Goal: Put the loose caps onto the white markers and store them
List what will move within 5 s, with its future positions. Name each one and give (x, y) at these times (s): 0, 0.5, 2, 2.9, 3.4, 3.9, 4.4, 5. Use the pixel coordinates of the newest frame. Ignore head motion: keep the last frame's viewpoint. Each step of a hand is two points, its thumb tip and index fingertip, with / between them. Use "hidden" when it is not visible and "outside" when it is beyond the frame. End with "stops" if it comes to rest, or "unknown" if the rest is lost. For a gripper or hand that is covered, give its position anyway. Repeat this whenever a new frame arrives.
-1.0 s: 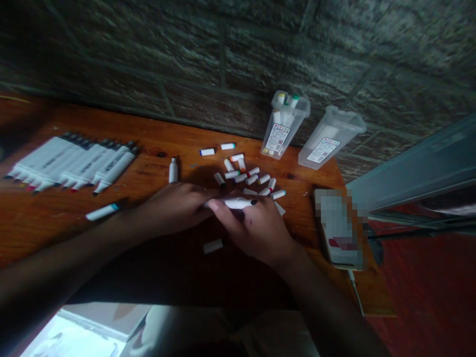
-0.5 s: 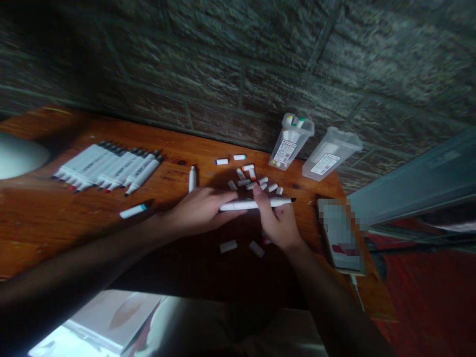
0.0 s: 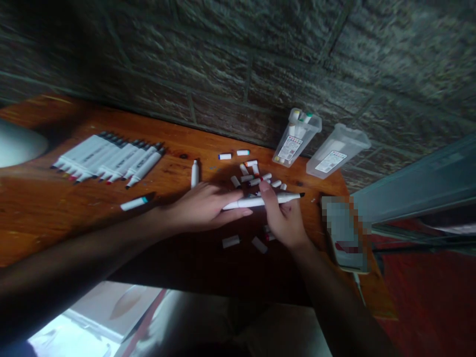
white marker with pink cap: (263, 200) (260, 203) (269, 198) (271, 202) (274, 204) (274, 201) (272, 200) (275, 206)
right hand: (260, 190)/(254, 202) (258, 191)/(252, 199) (274, 183)/(269, 199) (282, 181)/(277, 195) (282, 183)/(273, 195) (281, 184)/(274, 195) (283, 183)/(274, 195) (283, 182)/(275, 190)

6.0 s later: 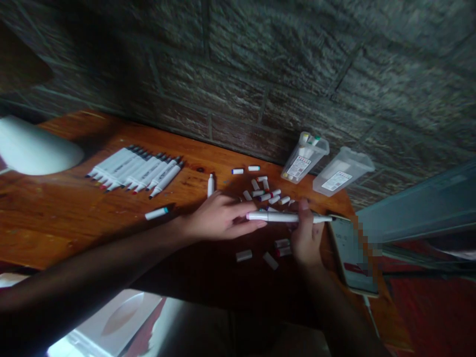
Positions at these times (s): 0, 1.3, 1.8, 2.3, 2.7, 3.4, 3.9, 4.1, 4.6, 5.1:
white marker with pink cap: (289, 217) (289, 215) (290, 218) (341, 201) (347, 209) (320, 200) (315, 204) (322, 208) (312, 209) (326, 202)
white cap with purple end: (271, 261) (271, 261) (271, 261) (271, 261) (273, 266) (271, 240) (271, 220) (272, 230) (268, 238) (265, 229)
left hand: (262, 227)/(253, 222) (263, 227)/(250, 224) (264, 229)/(251, 225) (261, 220)/(252, 221) (279, 279)/(287, 265) (271, 247)/(269, 242) (266, 224)/(271, 219) (267, 234)/(272, 229) (268, 233)/(270, 226) (258, 203)/(260, 189)
right hand: (305, 202)/(293, 213) (302, 203)/(294, 216) (301, 203)/(292, 215) (359, 191)/(351, 211) (372, 186)/(347, 205) (334, 175)/(314, 201) (335, 172)/(309, 191) (327, 173)/(311, 189) (321, 173)/(309, 191) (333, 173)/(328, 190)

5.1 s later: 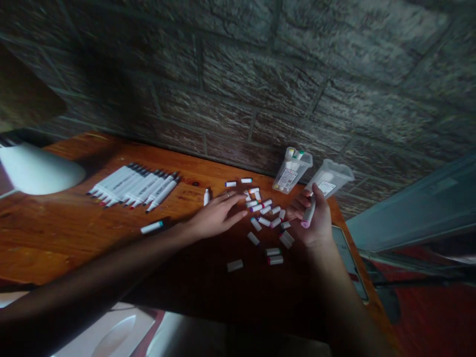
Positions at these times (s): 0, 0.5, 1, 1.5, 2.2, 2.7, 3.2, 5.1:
white marker with pink cap: (309, 209) (307, 219) (296, 219) (304, 209) (299, 208) (299, 209) (314, 211) (284, 219)
left hand: (248, 213)/(250, 200) (245, 210)/(247, 202) (253, 205)/(256, 196) (246, 198)/(248, 194) (236, 181)/(238, 175) (261, 198)/(267, 199) (226, 177)/(227, 176) (224, 202)/(217, 203)
right hand: (314, 183)/(310, 198) (289, 205)/(287, 206) (277, 205)/(274, 208) (293, 191)/(291, 200) (290, 191)/(285, 199) (295, 188)/(289, 198) (312, 185)/(309, 196) (267, 202)/(264, 206)

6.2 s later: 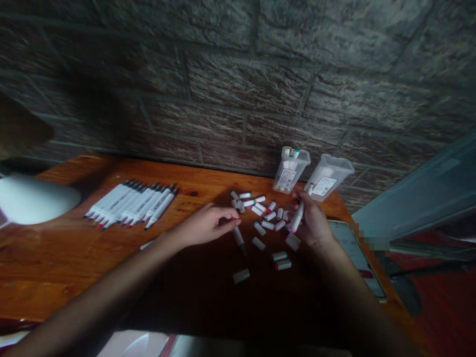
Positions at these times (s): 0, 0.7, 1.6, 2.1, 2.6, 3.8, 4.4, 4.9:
white marker with pink cap: (297, 216) (264, 211) (255, 211) (262, 209) (261, 228) (254, 223) (255, 213) (269, 201)
white cap with pink end: hidden hidden (291, 193) (287, 195) (287, 224) (274, 218) (286, 205) (298, 194)
left hand: (240, 225)/(238, 229) (252, 228)/(256, 232) (247, 219)/(251, 233) (246, 220)/(252, 230) (248, 237)/(253, 229) (250, 235)/(254, 220) (246, 222)/(248, 214) (244, 219)/(244, 210)
right hand: (294, 190)/(293, 198) (266, 221)/(260, 212) (292, 196)/(295, 188) (286, 201)/(285, 192) (288, 196)/(279, 221) (274, 201)/(268, 218) (278, 207)/(278, 202) (292, 197)/(292, 192)

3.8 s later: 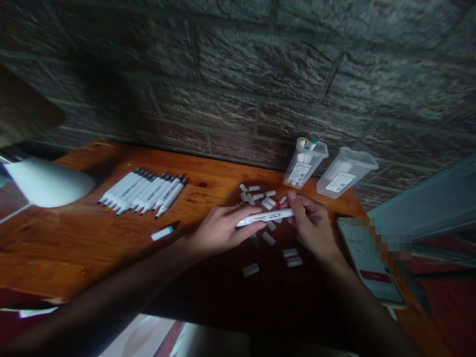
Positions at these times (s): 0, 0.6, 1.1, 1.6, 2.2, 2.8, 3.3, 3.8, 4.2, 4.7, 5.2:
white marker with pink cap: (265, 216) (267, 205) (280, 193) (345, 132) (340, 148) (334, 168) stops
white dual-tip marker: (254, 239) (254, 239) (254, 239) (254, 239) (254, 239) (245, 218) (258, 215) (261, 205) (268, 191) (260, 194) (254, 200)
white dual-tip marker: (166, 194) (166, 194) (166, 194) (166, 194) (166, 194) (166, 194) (166, 194) (166, 194) (165, 194) (248, 216) (253, 217)
white cap with pink end: (289, 212) (303, 198) (318, 186) (381, 109) (362, 130) (342, 153) stops
left hand: (259, 228)/(264, 213) (256, 214)/(259, 206) (254, 211)/(254, 202) (251, 211)/(255, 207) (240, 194)/(242, 194) (236, 197)/(231, 201) (223, 184)/(215, 192) (183, 192)/(174, 190) (193, 191)/(190, 195) (249, 201)/(248, 198) (249, 200)/(249, 196)
right hand: (287, 194)/(279, 211) (292, 200)/(292, 195) (308, 190)/(307, 184) (360, 124)/(389, 103) (302, 172)/(301, 169) (247, 231)/(250, 228) (263, 216)/(258, 212) (269, 205)/(265, 203) (277, 198)/(272, 196) (262, 212)/(255, 206) (253, 218)/(248, 210)

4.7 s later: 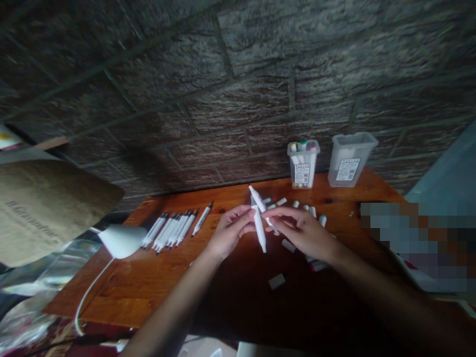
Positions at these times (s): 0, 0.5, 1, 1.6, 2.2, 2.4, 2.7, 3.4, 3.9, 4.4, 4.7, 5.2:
white dual-tip marker: (262, 206) (259, 212) (267, 216) (289, 205) (300, 207) (300, 206) (303, 202) (303, 202) (301, 199) (306, 192) (302, 201) (294, 209)
white dual-tip marker: (260, 228) (265, 228) (261, 220) (267, 231) (270, 238) (267, 233) (265, 232) (268, 237) (268, 237) (259, 221) (261, 233) (261, 244)
left hand: (256, 214)/(257, 212) (257, 214)/(258, 209) (264, 221)/(260, 215) (269, 228)/(276, 224) (273, 227)/(282, 237) (271, 225)/(280, 234) (269, 224)/(278, 234) (273, 228)/(281, 236) (274, 231)/(283, 238) (264, 219)/(273, 222) (268, 223)/(276, 227) (267, 227)/(277, 234)
right hand: (269, 221)/(262, 218) (263, 229)/(259, 223) (263, 225)/(257, 224) (287, 197)/(285, 206) (293, 187)/(293, 209) (291, 189)/(291, 208) (299, 185)/(295, 203) (298, 184)/(296, 203) (295, 187)/(293, 205) (304, 180)/(299, 197) (300, 184)/(295, 200) (290, 190)/(287, 207)

